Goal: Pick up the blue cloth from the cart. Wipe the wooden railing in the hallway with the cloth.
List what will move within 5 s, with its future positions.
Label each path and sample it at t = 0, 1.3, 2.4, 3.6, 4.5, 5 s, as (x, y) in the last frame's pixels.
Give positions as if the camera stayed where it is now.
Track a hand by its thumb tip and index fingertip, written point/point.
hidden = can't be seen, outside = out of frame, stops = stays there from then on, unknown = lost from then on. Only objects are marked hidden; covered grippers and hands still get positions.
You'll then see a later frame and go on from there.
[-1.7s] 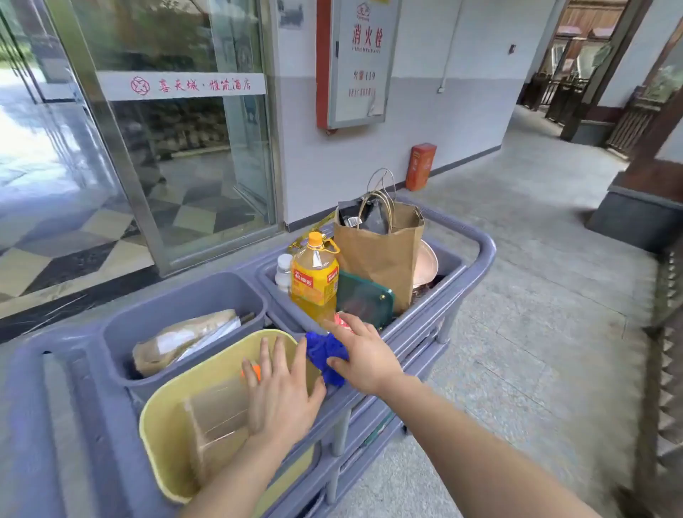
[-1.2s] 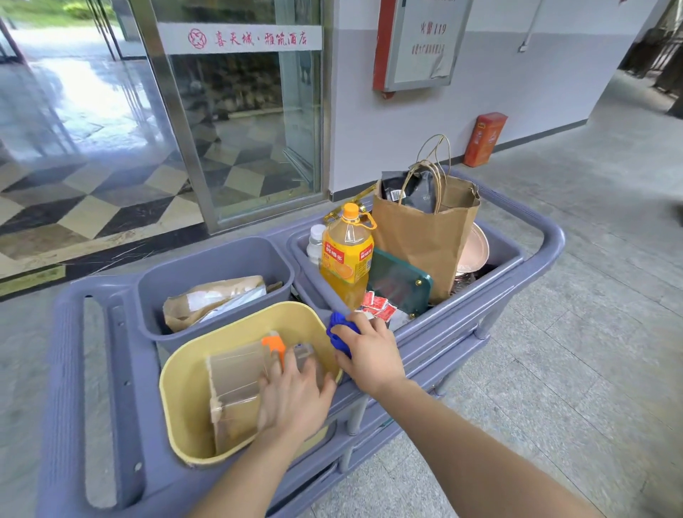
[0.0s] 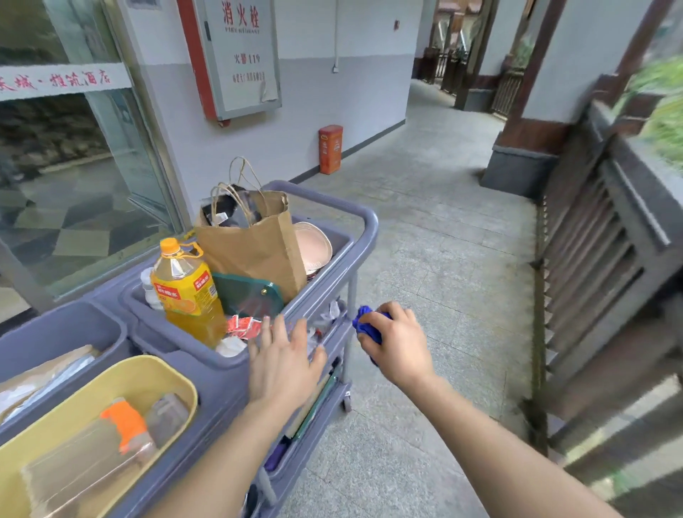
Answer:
blue cloth: (368, 325) outside hidden outside outside outside
left hand: (318, 343)/(299, 316) outside outside outside outside outside
right hand: (363, 335)/(363, 325) outside unknown

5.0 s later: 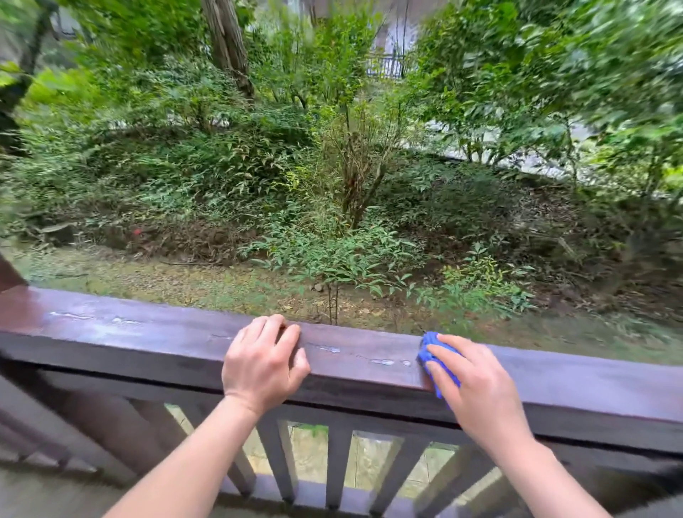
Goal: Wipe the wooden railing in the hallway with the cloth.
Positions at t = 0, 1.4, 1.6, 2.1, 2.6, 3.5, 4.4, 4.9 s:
blue cloth: (435, 358) (339, 361) (337, 331) (283, 340) (295, 324) (281, 326) (219, 337) (228, 307)
left hand: (295, 347)/(290, 335) (297, 347)/(293, 337) (305, 350)/(296, 341) (194, 336)/(192, 327) stops
right hand: (433, 365)/(431, 355) (337, 373)/(335, 360) (334, 339)/(334, 331) (282, 353)/(281, 343) (290, 331)/(293, 319) (280, 335)/(283, 329) (215, 353)/(223, 341) (222, 314)/(231, 306)

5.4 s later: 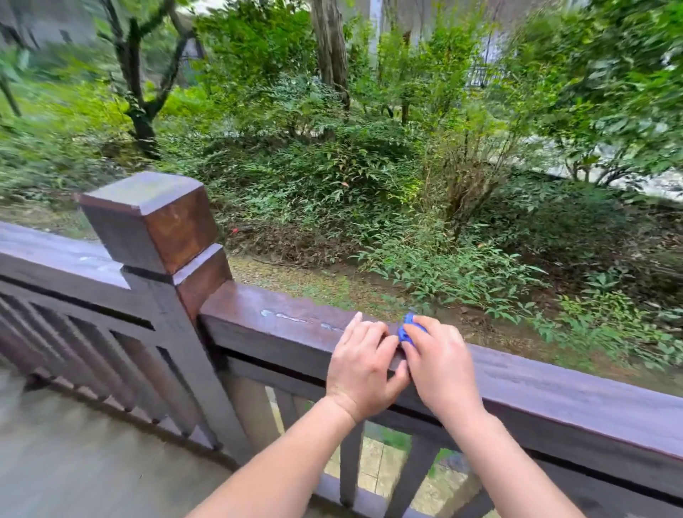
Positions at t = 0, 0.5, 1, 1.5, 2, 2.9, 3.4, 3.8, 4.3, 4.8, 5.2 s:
blue cloth: (409, 330) (380, 316) (349, 318) (345, 312) (327, 309) (317, 302) (294, 296) (297, 300) (326, 314) (272, 323) (260, 313)
left hand: (398, 358)/(392, 348) (246, 301)/(244, 298) (246, 306)/(247, 299) (245, 307)/(245, 301) (245, 304)/(240, 303) (169, 201)/(174, 186) stops
right hand: (408, 343)/(409, 334) (381, 329)/(384, 317) (345, 330)/(350, 319) (345, 319)/(349, 311) (325, 322)/(329, 316) (317, 315)/(320, 308) (291, 308)/(294, 301) (293, 314)/(295, 310) (329, 274)/(329, 265) (267, 333)/(271, 322) (259, 316)/(265, 300)

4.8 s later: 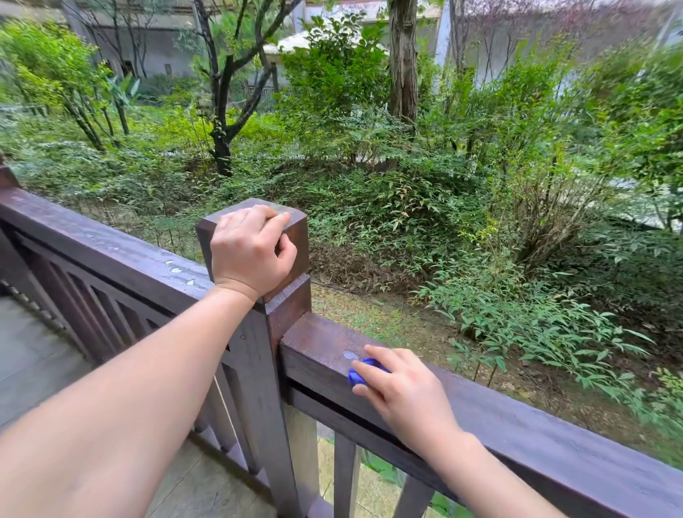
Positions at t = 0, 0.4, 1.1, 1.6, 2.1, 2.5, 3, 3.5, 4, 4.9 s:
blue cloth: (364, 374) (349, 359) (320, 346) (316, 346) (302, 364) (154, 345) (123, 301) (179, 264) (209, 285) (233, 275)
left hand: (279, 232)/(284, 217) (280, 231)/(286, 218) (279, 232)/(285, 218) (277, 235)/(287, 220) (239, 284)/(251, 245) (87, 331)/(104, 288) (77, 303)/(80, 270) (133, 265)/(140, 247) (147, 264)/(153, 261) (147, 265)/(158, 263)
right hand: (359, 386)/(361, 372) (349, 363)/(353, 344) (323, 352)/(327, 337) (315, 356)/(319, 349) (302, 372)/(308, 365) (156, 354)/(149, 338) (121, 300)/(117, 292) (181, 267)/(177, 253) (206, 279)/(217, 273) (220, 278)/(238, 280)

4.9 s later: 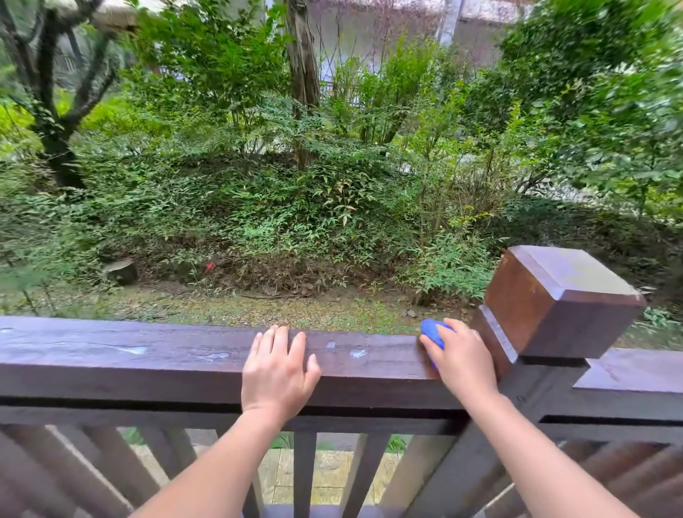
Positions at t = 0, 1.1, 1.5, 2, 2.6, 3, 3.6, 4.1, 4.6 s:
blue cloth: (433, 332) (346, 357) (323, 346) (310, 335) (251, 367) (224, 356) (195, 349) (185, 351) (148, 341)
left hand: (308, 359)/(293, 350) (313, 358)/(300, 346) (209, 341)/(202, 336) (208, 347)/(201, 345) (209, 346)/(202, 346) (200, 344)/(202, 342) (116, 345)/(115, 336) stops
right hand: (424, 340)/(434, 335) (342, 359)/(344, 336) (318, 347)/(321, 332) (302, 330)/(310, 319) (251, 390)/(245, 362) (229, 367)/(220, 343) (196, 363)/(192, 337) (190, 367)/(185, 340) (151, 346)/(146, 322)

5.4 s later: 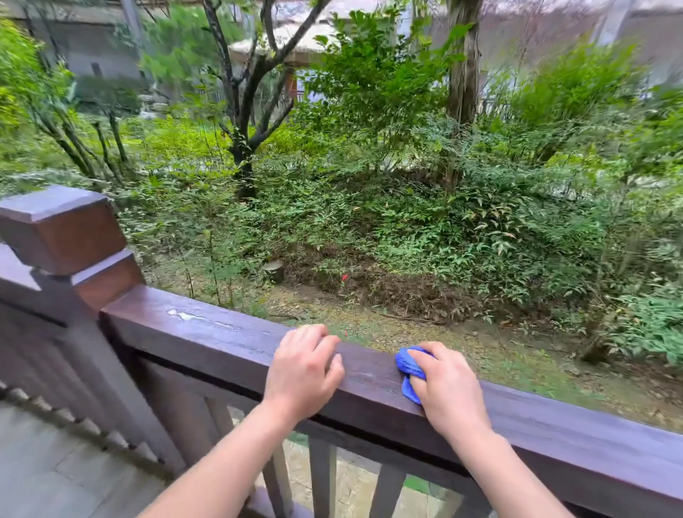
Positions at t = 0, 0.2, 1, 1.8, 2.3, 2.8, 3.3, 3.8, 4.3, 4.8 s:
blue cloth: (412, 370) (383, 370) (343, 347) (308, 338) (271, 343) (261, 327) (235, 324) (207, 325) (213, 308) (174, 328)
left hand: (334, 354)/(330, 347) (287, 345)/(284, 336) (290, 349)/(288, 340) (284, 346)/(287, 339) (166, 308)/(169, 306) (163, 311)/(166, 305) (138, 288)/(142, 276) (72, 209)/(77, 202) (69, 205)/(76, 197) (68, 205)/(76, 196)
right hand: (414, 375)/(412, 357) (388, 391)/(384, 362) (341, 358)/(345, 337) (306, 346)/(310, 327) (272, 360)/(271, 336) (263, 339)/(266, 317) (230, 339)/(237, 316) (201, 348)/(201, 322) (211, 310)/(217, 293) (172, 353)/(171, 329)

